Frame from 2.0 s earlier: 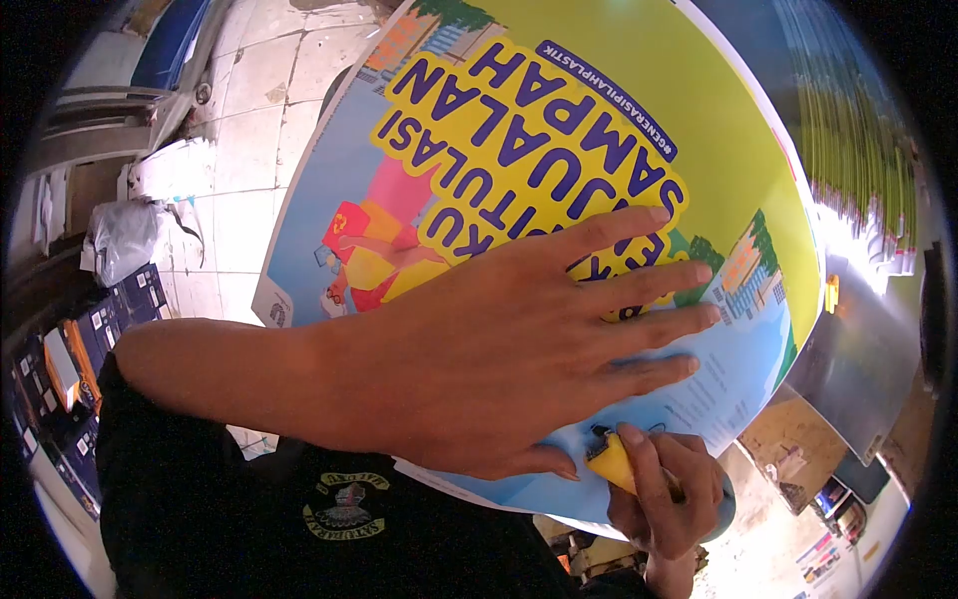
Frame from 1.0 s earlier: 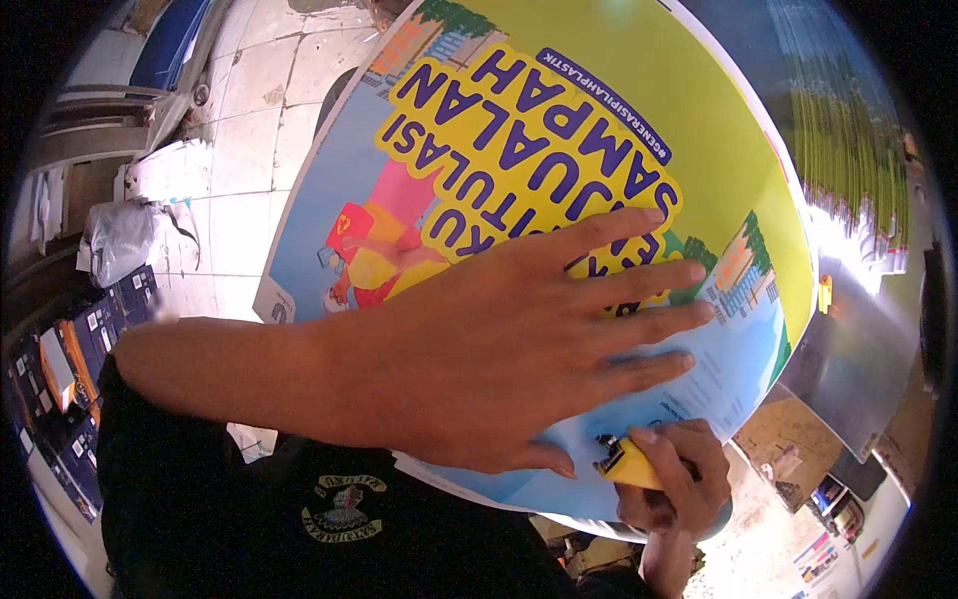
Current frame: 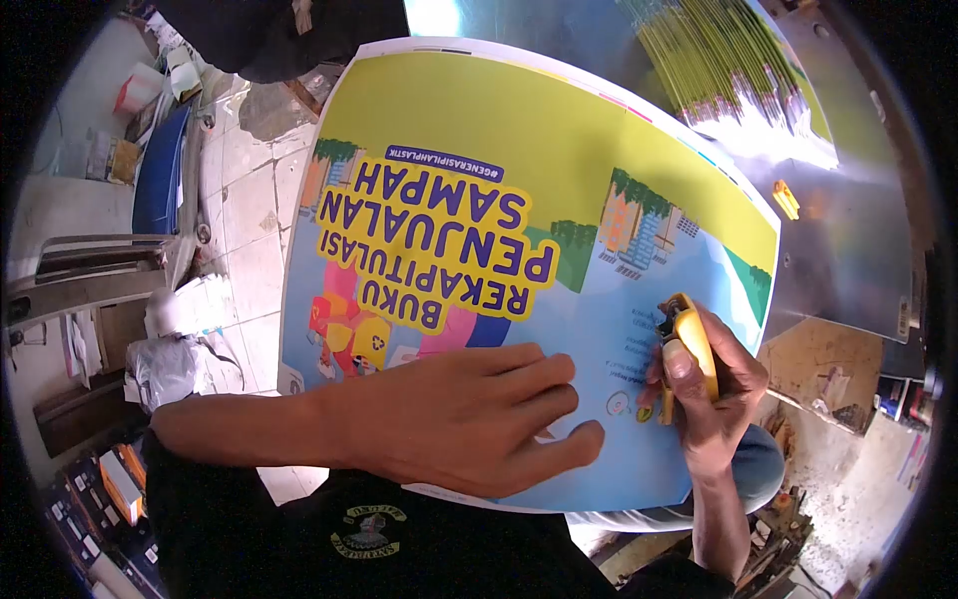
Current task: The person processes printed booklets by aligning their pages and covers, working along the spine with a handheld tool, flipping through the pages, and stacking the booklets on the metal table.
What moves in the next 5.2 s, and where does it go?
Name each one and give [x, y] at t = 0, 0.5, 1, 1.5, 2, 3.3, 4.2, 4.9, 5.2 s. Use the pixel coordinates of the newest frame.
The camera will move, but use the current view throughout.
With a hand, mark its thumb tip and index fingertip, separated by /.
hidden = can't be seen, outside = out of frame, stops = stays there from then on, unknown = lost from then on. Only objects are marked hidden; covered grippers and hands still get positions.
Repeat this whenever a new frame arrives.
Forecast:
green and blue printed booklet: [531, 285] [543, 282] [548, 251] hidden hidden [803, 58] [756, 5] stops
green and blue printed booklet: hidden hidden hidden [573, 276] [573, 276] [573, 276] [565, 290] [581, 313] [663, 281]
yellow stapler: [689, 352] [682, 347] [808, 228] [795, 242] [800, 245] [801, 248] [803, 267] stops
left hand: [521, 441]/[577, 429] [355, 214]/[275, 141] [275, 195]/[272, 151] unknown
right hand: [667, 351]/[672, 304] [662, 342]/[668, 300] [802, 228]/[803, 207] [783, 249]/[800, 222] [786, 253]/[803, 221] [790, 252]/[806, 221] [822, 598]/[855, 474] [738, 385]/[760, 284] [728, 498]/[885, 216]

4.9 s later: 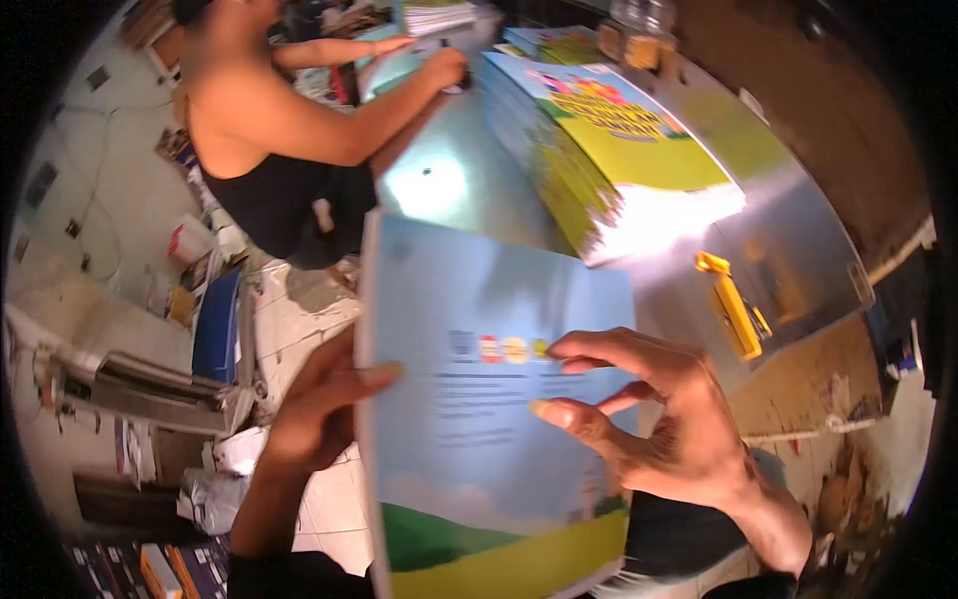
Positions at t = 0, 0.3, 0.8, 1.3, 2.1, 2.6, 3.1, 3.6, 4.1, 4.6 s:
green and blue printed booklet: [501, 419] [547, 386] [572, 400] [562, 382] [470, 416] [471, 421] [498, 410] [497, 408] [506, 410] [510, 410]
left hand: [381, 373]/[404, 313] [452, 434]/[487, 335] [474, 392]/[534, 348] [355, 356]/[390, 330] [295, 348]/[296, 333] [323, 354]/[314, 336] [369, 380]/[374, 370] [393, 390]/[416, 394] [391, 393]/[412, 392] [388, 391]/[398, 385]
right hand: [544, 429]/[550, 368] [517, 484]/[542, 299] [501, 532]/[537, 285] [828, 400]/[777, 325] [604, 460]/[612, 338] [595, 463]/[619, 339] unknown

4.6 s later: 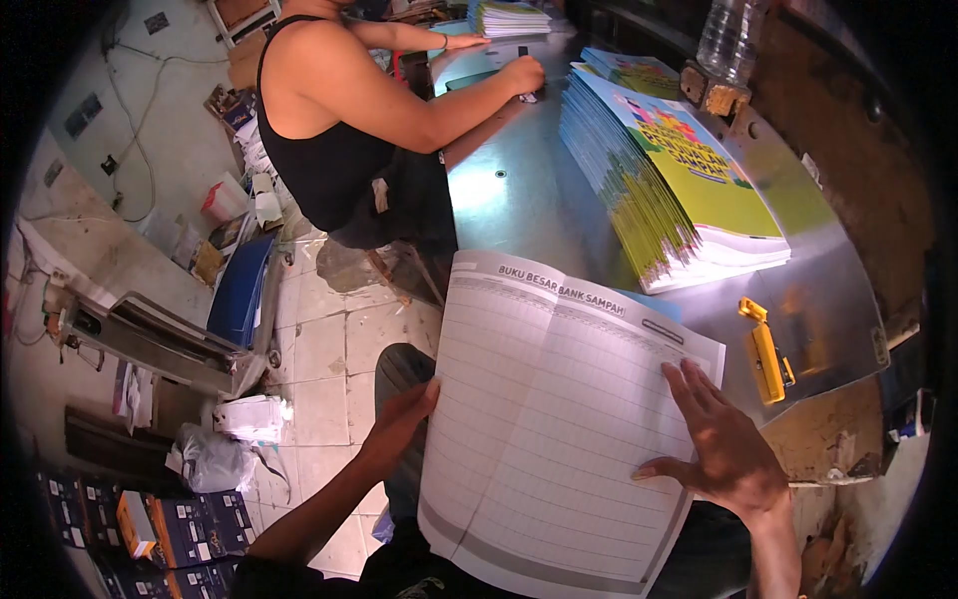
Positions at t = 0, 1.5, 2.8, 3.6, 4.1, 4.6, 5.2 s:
green and blue printed booklet: [546, 419] [490, 469] [562, 422] [626, 419] [627, 418] [627, 418] [594, 420]
left hand: [433, 382]/[438, 378] [439, 416]/[481, 395] [535, 471]/[582, 390] [607, 484]/[649, 406] [601, 485]/[643, 407] [601, 488]/[642, 406] [608, 421]/[613, 302]
right hand: [638, 480]/[677, 367] [547, 473]/[551, 350] [771, 355]/[779, 328] [924, 382]/[914, 376] unknown

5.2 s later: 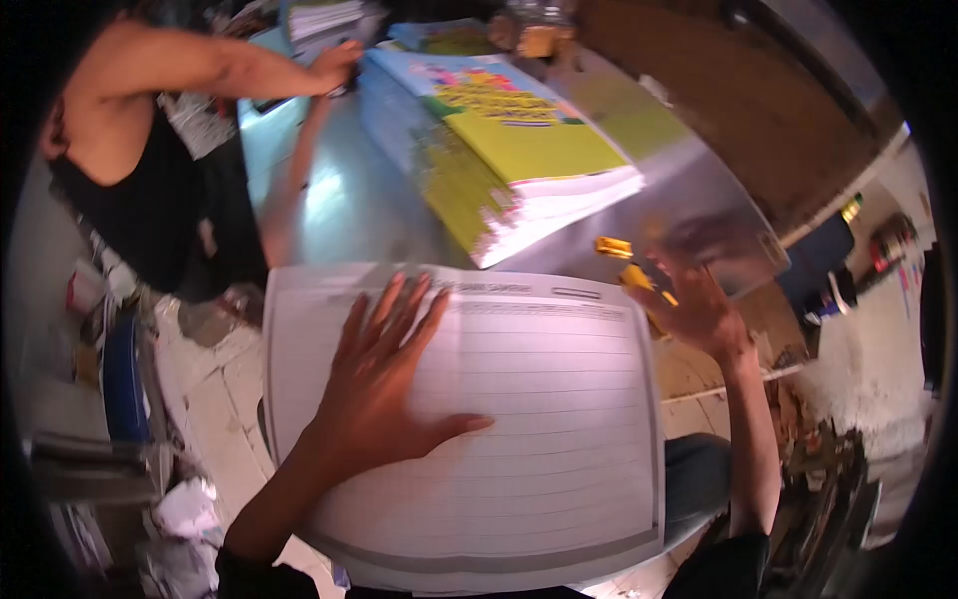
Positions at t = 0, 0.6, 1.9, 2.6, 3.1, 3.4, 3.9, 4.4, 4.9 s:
green and blue printed booklet: [464, 427] hidden [509, 396] [454, 425] [424, 419] [420, 412] [390, 406] [388, 397] [416, 399]
yellow stapler: [644, 292] [531, 370] [487, 361] [502, 345] [513, 345] [523, 335] [529, 354] [520, 379] [517, 377]
right hand: [643, 287]/[649, 258] [510, 390]/[495, 342] [494, 378]/[477, 334] [479, 360]/[474, 332] [479, 353]/[479, 335] [495, 352]/[492, 324] [519, 363]/[488, 330] [503, 396]/[483, 353] [506, 391]/[478, 350]

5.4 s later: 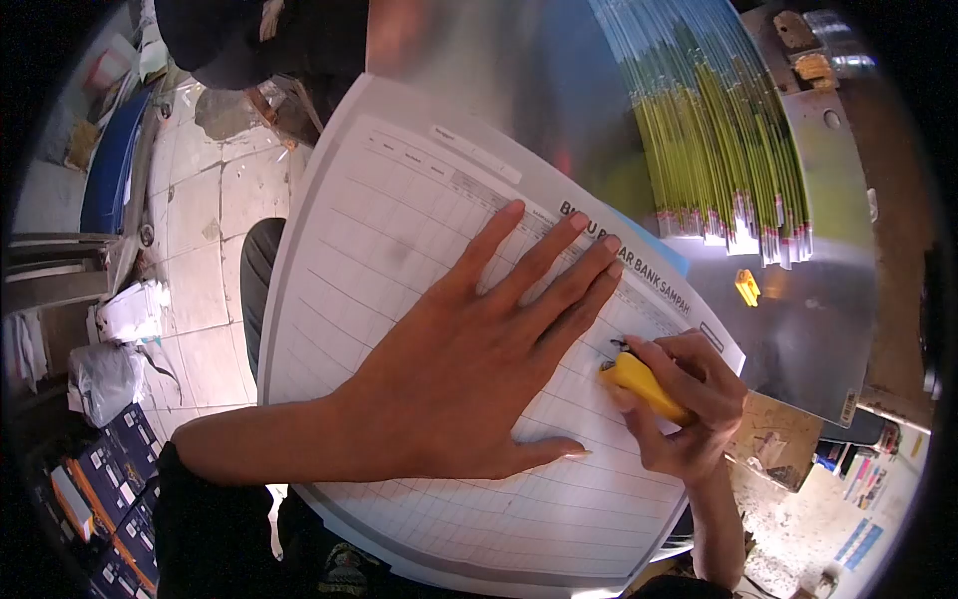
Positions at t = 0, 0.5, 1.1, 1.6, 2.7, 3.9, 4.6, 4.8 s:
green and blue printed booklet: [559, 388] [601, 412] [618, 402] [617, 402] [620, 406] [626, 414] stops
yellow stapler: [647, 385] [788, 360] [843, 469] [848, 456] [834, 465] [825, 462] stops
right hand: [619, 397]/[633, 339] [749, 367]/[787, 340] [846, 458]/[873, 471] [851, 438]/[880, 468] [834, 458]/[868, 478] [824, 455]/[862, 461] stops

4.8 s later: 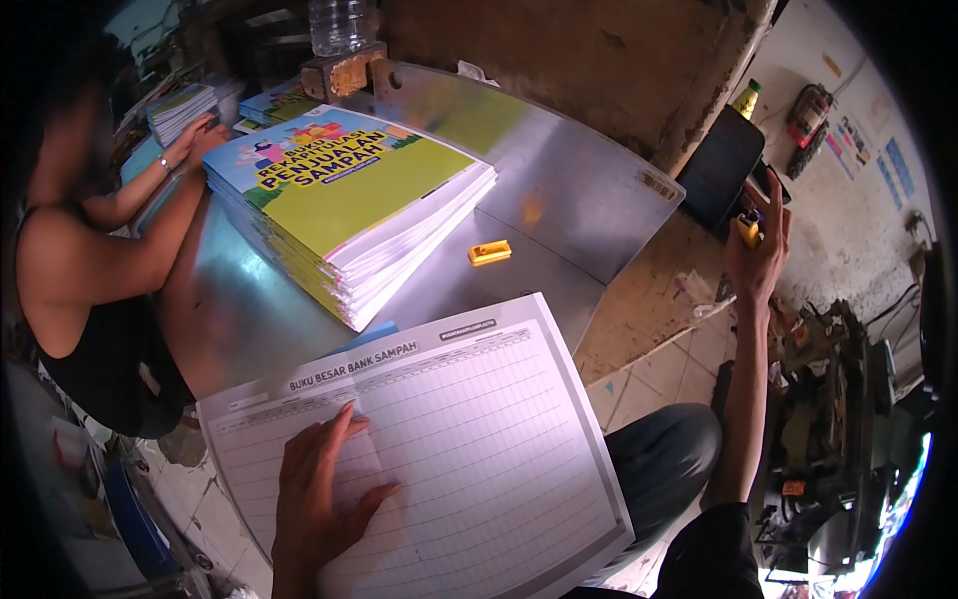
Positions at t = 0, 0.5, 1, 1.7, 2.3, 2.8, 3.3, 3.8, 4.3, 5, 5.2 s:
green and blue printed booklet: [417, 451] [418, 447] [421, 448] [372, 488] [331, 493] [330, 487] [333, 489] [327, 483] [323, 482] [328, 482] hidden
yellow stapler: [748, 229] [737, 224] [742, 231] [713, 222] [399, 415] [396, 416] [398, 419] [403, 440] [403, 434] [403, 458] [401, 437]
right hand: [739, 225]/[772, 171] [735, 222]/[760, 160] [737, 223]/[767, 164] [679, 225]/[680, 192] [410, 428]/[370, 402] [413, 419]/[363, 406] [415, 427]/[366, 405] [415, 455]/[374, 428] [415, 451]/[374, 427] [416, 479]/[379, 460] [414, 452]/[373, 429]

